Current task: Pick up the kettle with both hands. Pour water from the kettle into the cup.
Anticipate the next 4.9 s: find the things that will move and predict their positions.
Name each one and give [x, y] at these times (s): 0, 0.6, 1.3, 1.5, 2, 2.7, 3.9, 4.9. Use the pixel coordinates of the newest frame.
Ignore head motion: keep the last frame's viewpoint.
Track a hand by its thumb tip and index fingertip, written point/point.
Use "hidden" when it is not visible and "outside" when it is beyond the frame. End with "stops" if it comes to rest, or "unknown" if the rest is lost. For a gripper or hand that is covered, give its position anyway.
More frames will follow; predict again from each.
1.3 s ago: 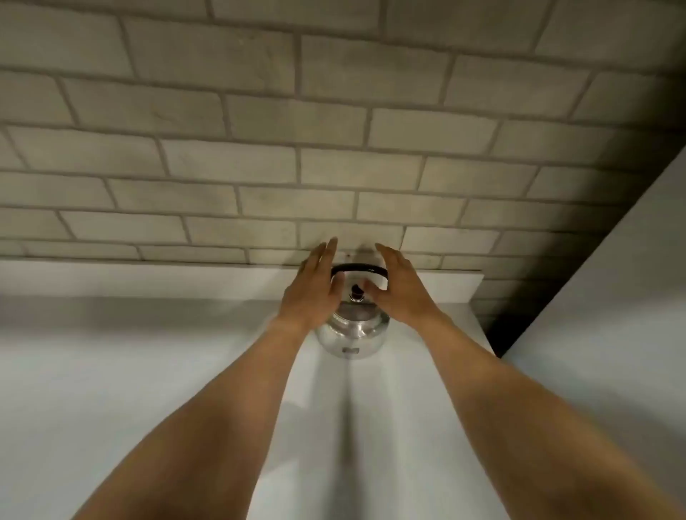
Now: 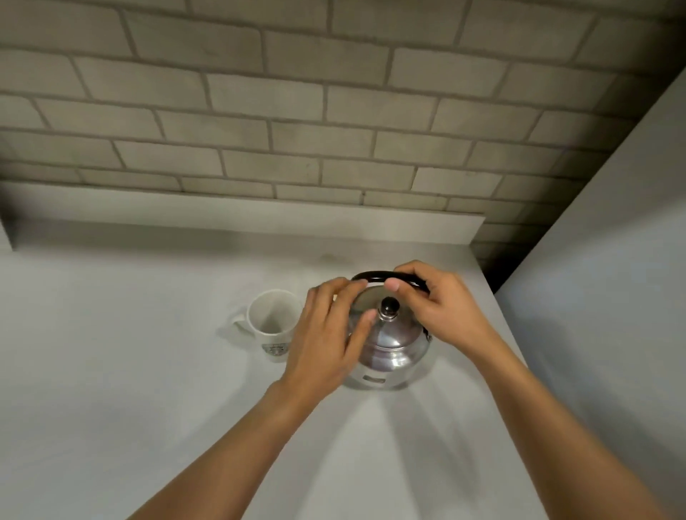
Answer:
silver metal kettle with black handle: [385, 338] [376, 336] [382, 310] [382, 307] [387, 294] [395, 288] [392, 282] [391, 280]
left hand: [370, 311]/[362, 281] [376, 360]/[356, 314] [373, 314]/[346, 279] [373, 311]/[345, 277] [375, 302]/[346, 270] [373, 294]/[346, 263] [368, 285]/[344, 254] [363, 286]/[339, 259]
right hand: [389, 282]/[389, 283] [368, 286]/[366, 284] [322, 251]/[325, 246] [315, 251]/[319, 247] [300, 249]/[302, 241] [293, 246]/[299, 238] [283, 245]/[296, 237] [279, 242]/[294, 233]

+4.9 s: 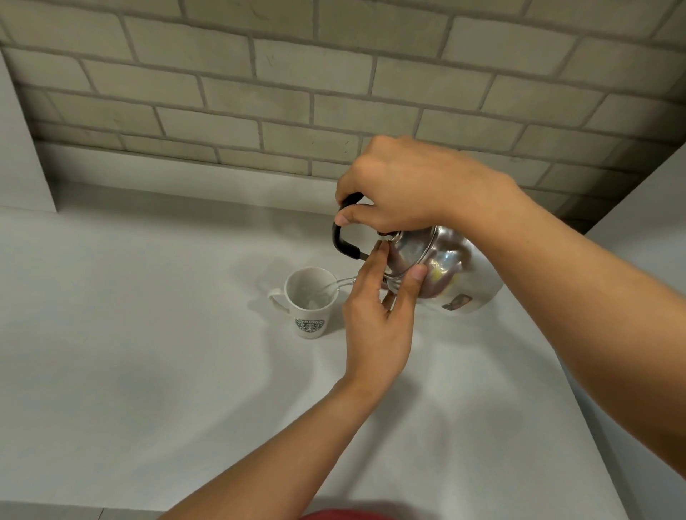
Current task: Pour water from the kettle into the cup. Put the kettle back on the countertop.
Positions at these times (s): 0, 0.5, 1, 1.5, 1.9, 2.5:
silver metal kettle with black handle: [441, 262] [426, 284] [425, 298] [430, 293] [406, 240] [386, 228]
left hand: [413, 266]/[387, 238] [414, 287]/[393, 255] [388, 272]/[371, 274] [403, 242]/[415, 216] [381, 193]/[389, 179] [367, 189]/[374, 182]
right hand: [333, 215]/[345, 207] [357, 219]/[360, 212] [425, 235]/[423, 226] [443, 236]/[437, 228] [445, 195]/[432, 186] [421, 195]/[410, 189]

